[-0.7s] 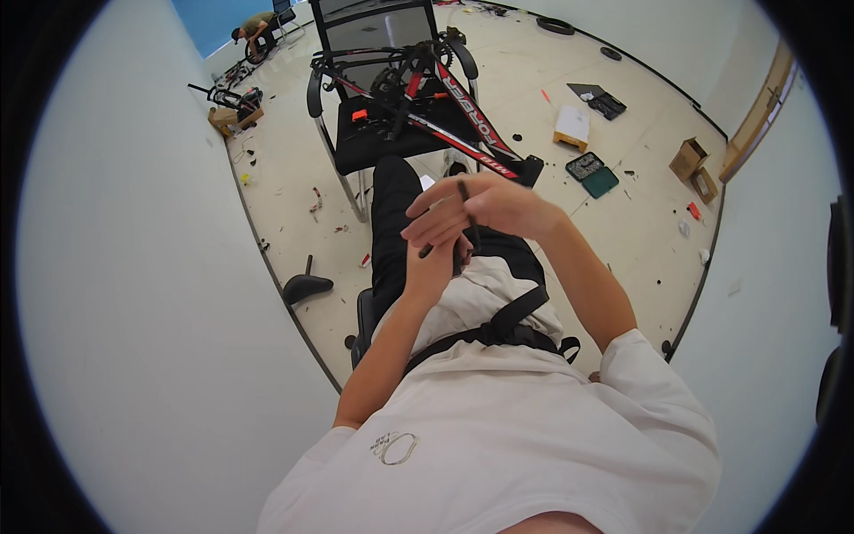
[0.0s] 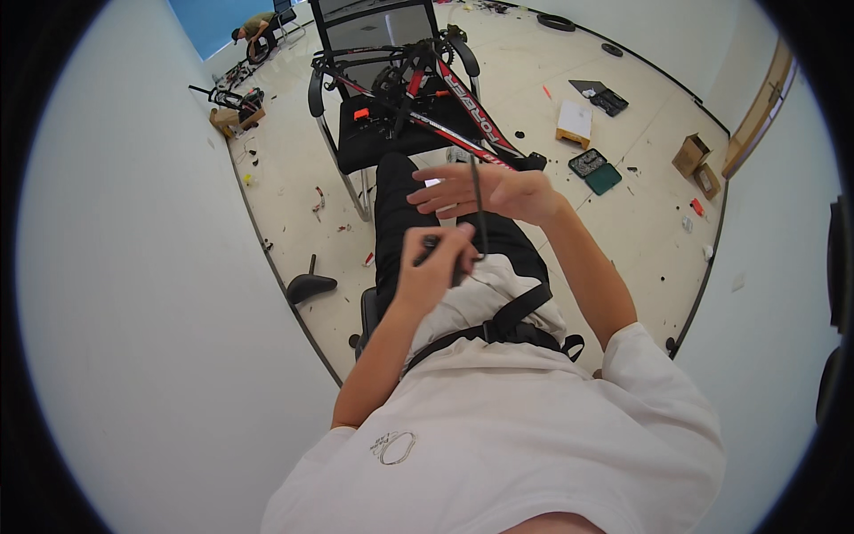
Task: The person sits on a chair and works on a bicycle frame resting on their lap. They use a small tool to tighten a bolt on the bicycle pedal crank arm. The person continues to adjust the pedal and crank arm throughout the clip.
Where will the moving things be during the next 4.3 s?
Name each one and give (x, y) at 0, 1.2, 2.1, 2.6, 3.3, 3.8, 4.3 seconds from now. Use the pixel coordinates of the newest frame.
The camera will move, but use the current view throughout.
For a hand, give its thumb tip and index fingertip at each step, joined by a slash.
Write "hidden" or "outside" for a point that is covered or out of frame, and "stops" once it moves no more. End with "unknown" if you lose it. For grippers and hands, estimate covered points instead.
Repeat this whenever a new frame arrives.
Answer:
small black bicycle component: (443, 256) (419, 239) (437, 263) (426, 249) (412, 231) (423, 243) (401, 237)
black L-shaped hex key: (479, 214) (461, 228) (494, 227) (479, 223) (456, 217) (457, 231) (441, 235)
left hand: (458, 223)/(457, 254) (435, 200)/(446, 235) (469, 240)/(472, 263) (470, 227)/(471, 241) (414, 187)/(418, 215) (429, 200)/(435, 218) (404, 190)/(408, 220)
right hand: (492, 198)/(424, 186) (458, 271)/(451, 267) (460, 196)/(457, 162) (492, 308)/(430, 243) (480, 191)/(472, 214) (449, 210)/(437, 228) (457, 257)/(455, 285)

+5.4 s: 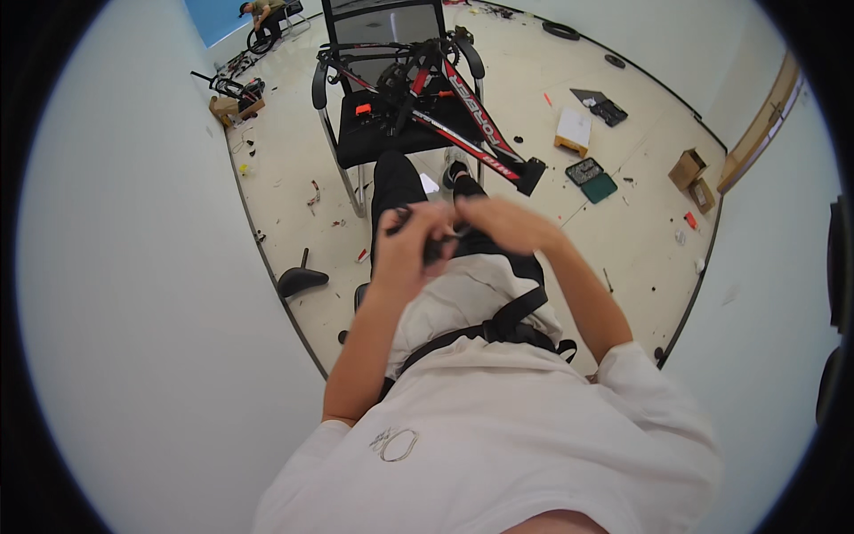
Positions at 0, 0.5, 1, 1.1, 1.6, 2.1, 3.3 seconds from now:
small black bicycle component: (428, 247) (446, 253) (426, 256) (431, 257) (463, 254) (454, 241) (432, 247)
black L-shaped hex key: (460, 231) (471, 256) (456, 250) (470, 236) (492, 258) hidden (474, 240)
left hand: (440, 206)/(433, 238) (465, 231)/(456, 253) (441, 217)/(433, 253) (442, 213)/(439, 251) (483, 237)/(487, 261) (455, 211)/(459, 226) (429, 212)/(436, 234)
right hand: (459, 207)/(443, 216) (461, 216)/(442, 206) (447, 212)/(454, 224) (463, 197)/(469, 206) (485, 190)/(494, 208) (474, 295)/(477, 286) (485, 313)/(485, 311)

